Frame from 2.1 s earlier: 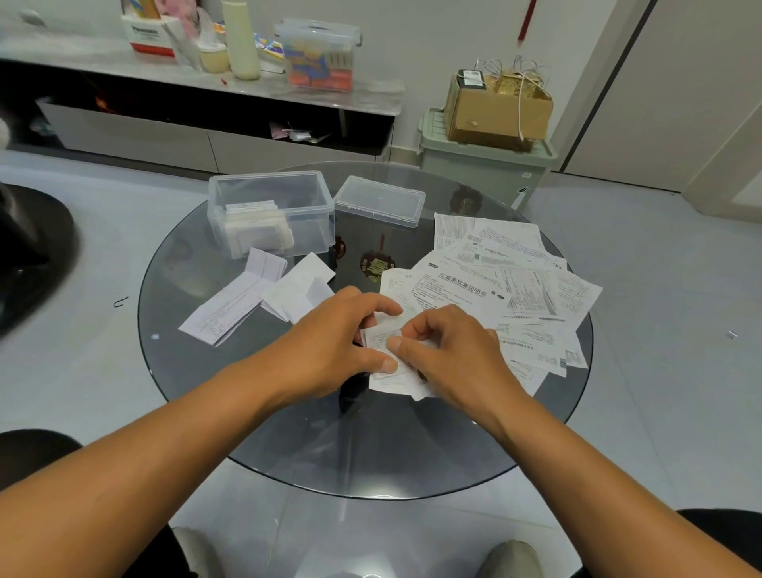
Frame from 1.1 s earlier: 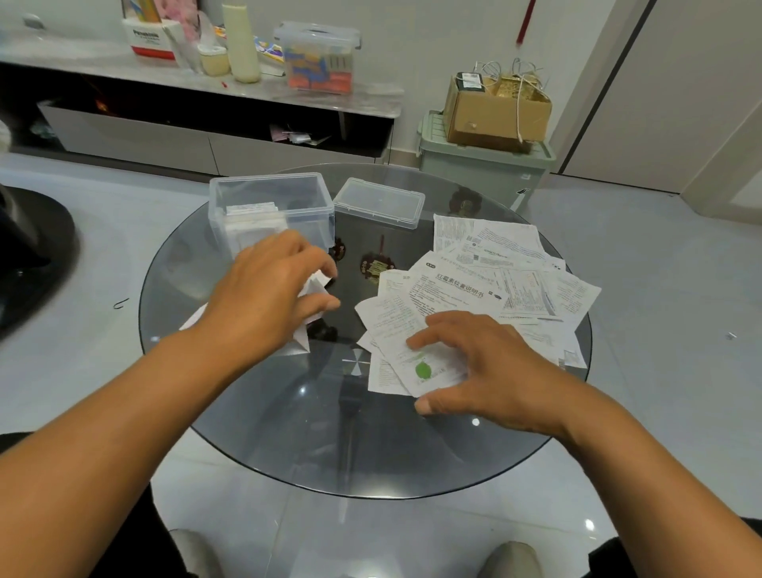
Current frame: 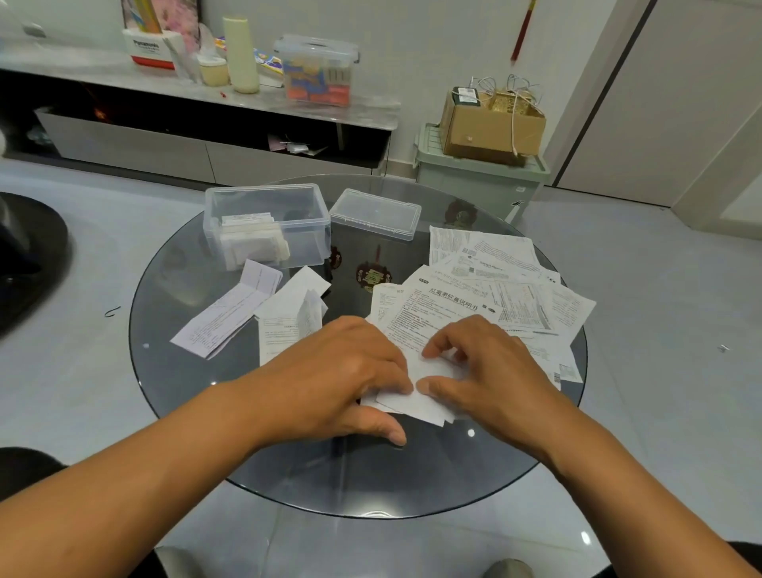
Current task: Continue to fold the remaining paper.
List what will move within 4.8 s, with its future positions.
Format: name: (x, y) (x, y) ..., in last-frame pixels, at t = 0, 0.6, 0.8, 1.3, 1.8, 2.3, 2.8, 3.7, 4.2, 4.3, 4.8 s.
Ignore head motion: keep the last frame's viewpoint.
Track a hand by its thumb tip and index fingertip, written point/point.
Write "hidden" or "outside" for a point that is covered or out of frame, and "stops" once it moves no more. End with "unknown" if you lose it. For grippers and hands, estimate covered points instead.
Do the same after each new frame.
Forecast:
paper slip with green dot: (417, 391) (411, 384) (409, 367) (414, 373) (319, 307) (313, 328) (282, 329) stops
leaflet with bold Chinese heading: (441, 310) (441, 310) (441, 310) (441, 310) (441, 310) (421, 331) (425, 361) (416, 358) (411, 357) (411, 355) (426, 346)
left hand: (412, 436)/(414, 391) (404, 369)/(412, 360) (404, 377)/(423, 341) (406, 382)/(423, 344) (307, 288)/(306, 294) (310, 306)/(305, 269) (361, 369)/(408, 284) (398, 385)/(414, 287) (402, 383)/(416, 334) (401, 379)/(418, 334) (406, 353)/(425, 315)
right hand: (418, 384)/(423, 353) (421, 373)/(433, 384) (421, 374)/(426, 354) (408, 395)/(423, 365) (409, 392)/(418, 351) (431, 379)/(420, 374) (449, 343)/(446, 345) (423, 395)/(421, 310) (431, 393)/(410, 341) (439, 377)/(408, 332) (425, 361)/(443, 325)

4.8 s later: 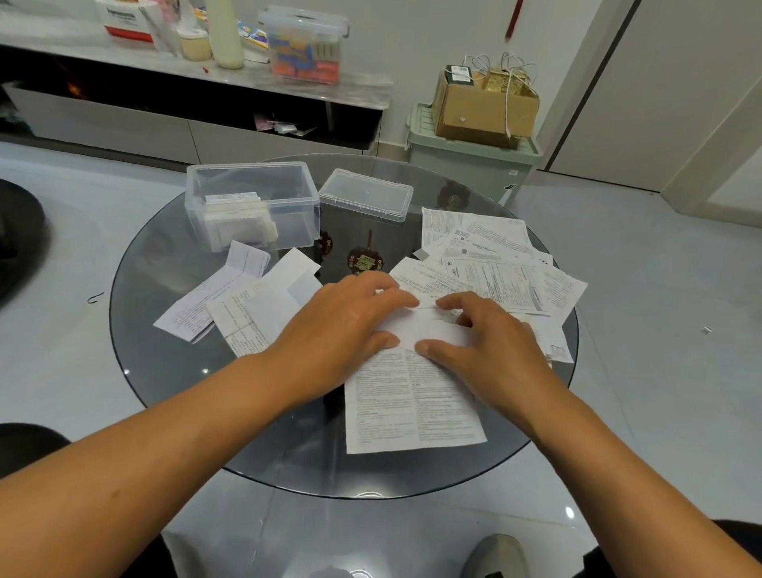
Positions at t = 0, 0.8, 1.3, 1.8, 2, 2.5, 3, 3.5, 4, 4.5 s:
paper slip with green dot: (269, 310) (269, 310) (269, 310) (269, 310) (269, 310) (269, 310) (261, 331) (265, 339) (276, 270) (309, 304)
leaflet with bold Chinese heading: (419, 324) (431, 329) (438, 300) (429, 298) (425, 301) (413, 281) (364, 300) (348, 306) (359, 278) (342, 294)
left hand: (398, 335)/(417, 296) (417, 351)/(420, 329) (427, 325)/(412, 326) (416, 319)/(399, 264) (411, 310)/(408, 278) (315, 220)/(310, 239) (276, 318)/(266, 270) (292, 332)/(284, 276) (299, 270)/(309, 265) (337, 312)/(352, 295)
right hand: (417, 342)/(436, 307) (437, 312)/(430, 298) (430, 310)/(432, 310) (430, 301)/(442, 287) (428, 300)/(433, 278) (420, 267)/(428, 292) (371, 280)/(371, 302) (350, 297)/(349, 302) (364, 274)/(352, 284) (347, 290)/(352, 285)

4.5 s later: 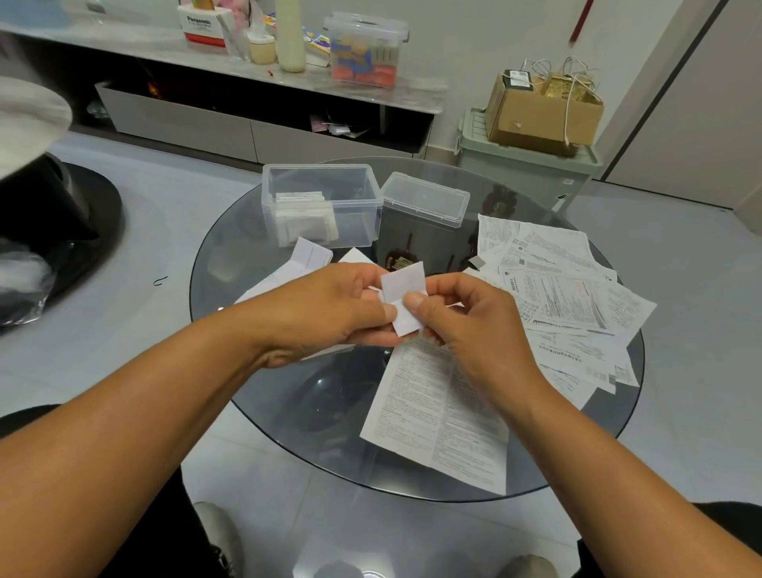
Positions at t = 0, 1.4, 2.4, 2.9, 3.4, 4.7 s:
small folded printed slip: (329, 350) (388, 286) hidden hidden hidden hidden
leaflet with bold Chinese heading: (405, 296) (415, 286) (444, 273) (446, 274) (450, 264) (439, 270)
folded white paper: (356, 257) (356, 257) (359, 274) (375, 276) (388, 241) (416, 279)
left hand: (400, 313)/(415, 297) (402, 299)/(415, 288) (374, 283)/(343, 253) (389, 304)/(365, 282) (378, 239)/(376, 246) (387, 274)/(401, 269)
right hand: (412, 292)/(416, 288) (414, 289)/(408, 292) (440, 264)/(437, 266) (444, 265)/(440, 265) (448, 259)/(444, 260) (438, 271)/(427, 272)

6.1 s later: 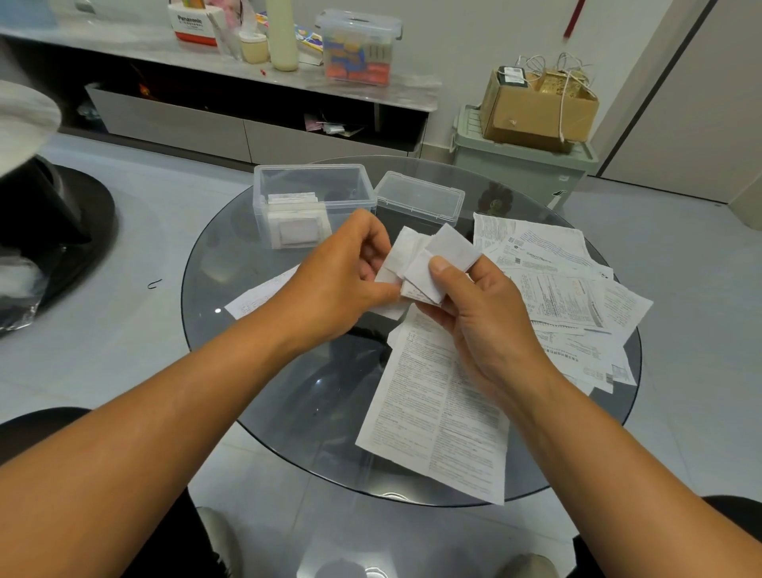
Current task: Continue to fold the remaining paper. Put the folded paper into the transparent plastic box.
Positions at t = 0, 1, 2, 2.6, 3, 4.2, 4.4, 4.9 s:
transparent plastic box: (314, 205) (314, 205) (314, 205) (314, 205) (314, 205) (314, 205) (314, 205) (322, 230)
leaflet with bold Chinese heading: (441, 261) (439, 263) (429, 271) (424, 272) (441, 263) (391, 294) (420, 280) (435, 202)
long folded pale lilac paper: (263, 293) (263, 293) (327, 268) (379, 297) (394, 279) hidden hidden hidden
left hand: (409, 289)/(394, 254) (402, 265)/(425, 265) (315, 272)/(310, 275) (366, 269)/(394, 271) (388, 295)/(399, 251) (393, 308)/(392, 294) (357, 255)/(351, 204) (288, 247)/(308, 238)
right hand: (436, 262)/(431, 248) (437, 262)/(428, 250) (416, 272)/(419, 255) (411, 276)/(404, 269) (427, 269)/(415, 265) (402, 293)/(396, 297) (428, 277)/(429, 296) (445, 203)/(434, 198)

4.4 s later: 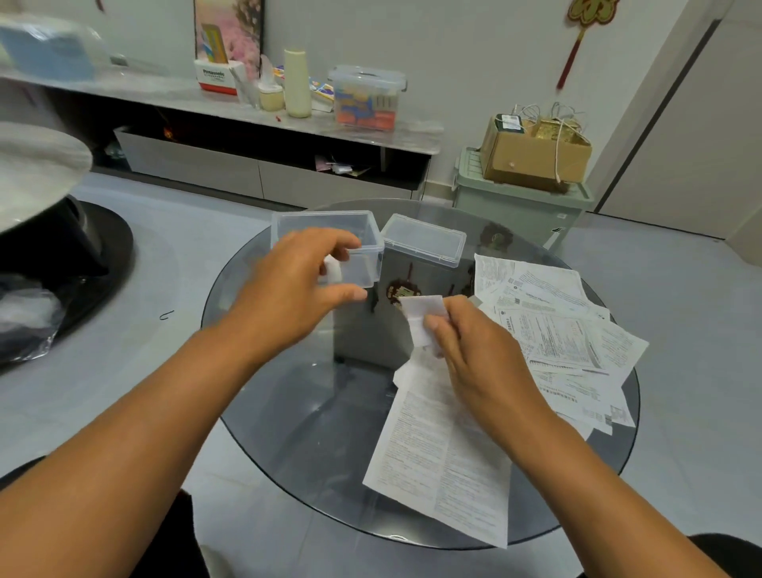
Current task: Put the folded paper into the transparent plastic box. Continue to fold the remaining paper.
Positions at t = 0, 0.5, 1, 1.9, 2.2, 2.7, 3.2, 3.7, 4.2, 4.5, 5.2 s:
transparent plastic box: (333, 238) (334, 272) (357, 325) (357, 325) (356, 318) (340, 318) (337, 312) (343, 312) (337, 265) (333, 258) (333, 258)
leaflet with bold Chinese heading: (424, 319) (438, 250) (376, 261) (354, 269) (359, 289) (349, 296) (340, 303) hidden hidden hidden hidden
large two-column printed leaflet: (441, 450) (441, 450) (441, 450) (441, 450) (441, 450) (441, 450) (441, 450) (441, 450) (441, 450) (441, 450) (446, 431)
left hand: (365, 294)/(361, 248) (301, 286)/(320, 278) (346, 370)/(344, 312) (335, 352)/(346, 312) (328, 359)/(329, 323) (324, 357)/(328, 308) (326, 350)/(332, 292) (320, 341)/(329, 293) (310, 310)/(326, 244) (391, 342)/(405, 273) (436, 371)/(441, 320)
right hand: (432, 317)/(433, 335) (447, 251)/(437, 246) (382, 266)/(365, 273) (363, 268)/(346, 286) (376, 276)/(373, 279) (336, 300)/(323, 303) (347, 302)/(345, 293) (343, 289)/(340, 302) (417, 256)/(391, 245) (500, 327)/(484, 309) (463, 341)/(456, 324)

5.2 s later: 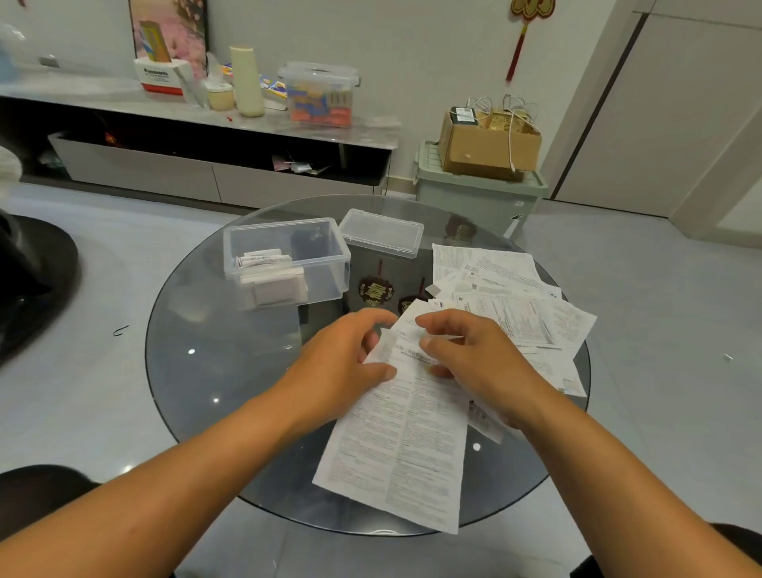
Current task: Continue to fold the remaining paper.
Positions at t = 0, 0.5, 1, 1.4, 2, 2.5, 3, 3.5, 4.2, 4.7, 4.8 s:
large two-column printed leaflet: (399, 423) (379, 357) (371, 342) (384, 350) (384, 353) (367, 356) (385, 355) (358, 325) (290, 307) stops
leaflet with QR codes: (414, 319) (414, 319) (414, 319) (414, 319) (414, 319) (414, 319) (414, 319) (414, 319) (413, 351) (407, 366) (410, 369)
left hand: (396, 365)/(399, 314) (338, 306)/(336, 306) (348, 335)/(330, 293) (346, 282)/(369, 313) (359, 336)/(373, 340) (364, 339)/(372, 325) (381, 322)/(381, 326) (337, 320)/(337, 320) (288, 348)/(316, 327) (374, 396)/(414, 321) (381, 386)/(412, 324)
right hand: (421, 333)/(413, 318) (439, 337)/(420, 287) (412, 367)/(401, 363) (413, 356)/(434, 368) (406, 346)/(399, 334) (427, 350)/(386, 331) (397, 366)/(415, 369) (416, 330)/(406, 335) (410, 407)/(378, 363) (426, 360)/(410, 336) (428, 354)/(410, 337)

